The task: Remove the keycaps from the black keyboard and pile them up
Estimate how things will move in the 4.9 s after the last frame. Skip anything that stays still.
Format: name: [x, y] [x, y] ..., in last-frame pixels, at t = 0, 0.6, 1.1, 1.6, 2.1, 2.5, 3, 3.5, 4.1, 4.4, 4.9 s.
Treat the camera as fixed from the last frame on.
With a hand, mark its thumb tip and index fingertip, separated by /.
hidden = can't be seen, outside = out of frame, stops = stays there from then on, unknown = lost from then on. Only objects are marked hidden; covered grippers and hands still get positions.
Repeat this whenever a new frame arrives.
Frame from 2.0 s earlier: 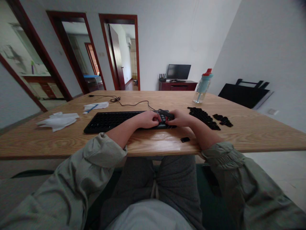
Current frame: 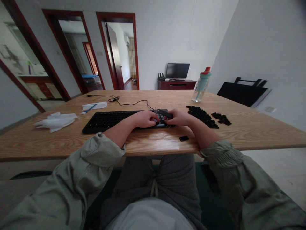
black keycap puller: [165, 114] [165, 106] [160, 104] [156, 101] [156, 102] [156, 102] [156, 102] [137, 91] [128, 92] [128, 93] [150, 98]
wide black keycap: [184, 138] [184, 138] [184, 138] [184, 138] [184, 138] [184, 138] [184, 138] [184, 138] [231, 134] [225, 127] hidden
left hand: [153, 124]/[159, 123] [161, 117]/[162, 115] [160, 98]/[158, 105] [154, 95]/[152, 103] [156, 95]/[153, 103] [155, 95]/[153, 103] [156, 96]/[154, 103] [134, 83]/[135, 90] [126, 84]/[126, 91] [127, 86]/[127, 92] [153, 94]/[149, 97]
right hand: [166, 123]/[165, 122] [169, 115]/[164, 113] [164, 117]/[164, 118] [166, 113]/[164, 111] [162, 114]/[164, 115] [162, 112]/[165, 113] [162, 114]/[165, 115] [176, 125]/[174, 124] [233, 136]/[232, 136] [228, 128]/[226, 129] [173, 106]/[174, 103]

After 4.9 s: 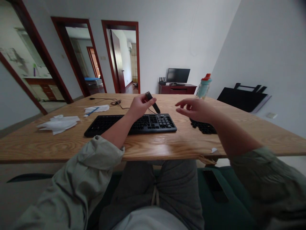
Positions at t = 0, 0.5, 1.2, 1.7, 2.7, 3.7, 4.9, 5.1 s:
black keycap puller: [153, 103] [179, 106] [180, 106] [179, 110] [186, 115] [180, 113] [174, 108] [176, 108]
left hand: [156, 99]/[152, 102] [167, 112]/[165, 111] [164, 122]/[166, 122] [165, 125]/[164, 123] [164, 127]/[164, 125] [169, 128]/[169, 124] [171, 128]/[169, 127] [172, 128]/[169, 127]
right hand: [176, 111]/[176, 108] [168, 111]/[174, 112] [170, 107]/[175, 109] [170, 113]/[174, 114] [174, 118]/[177, 119] [173, 113]/[173, 114] [167, 98]/[170, 108] [170, 97]/[171, 108]

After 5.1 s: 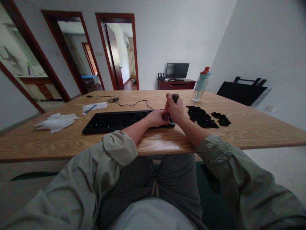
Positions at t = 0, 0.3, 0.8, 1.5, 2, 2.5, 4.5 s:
black keycap puller: [174, 103] [175, 103] [182, 99] [184, 98] [185, 100] [186, 100] hidden
left hand: [170, 123]/[167, 122] [170, 123]/[167, 122] [169, 121]/[168, 117] [169, 123]/[169, 122] [174, 124]/[175, 123] [174, 123]/[174, 122] [128, 118]/[129, 115]
right hand: [167, 92]/[169, 103] [170, 92]/[171, 104] [182, 86]/[180, 98] [174, 93]/[178, 101] [185, 85]/[184, 97] [189, 83]/[185, 96] unknown

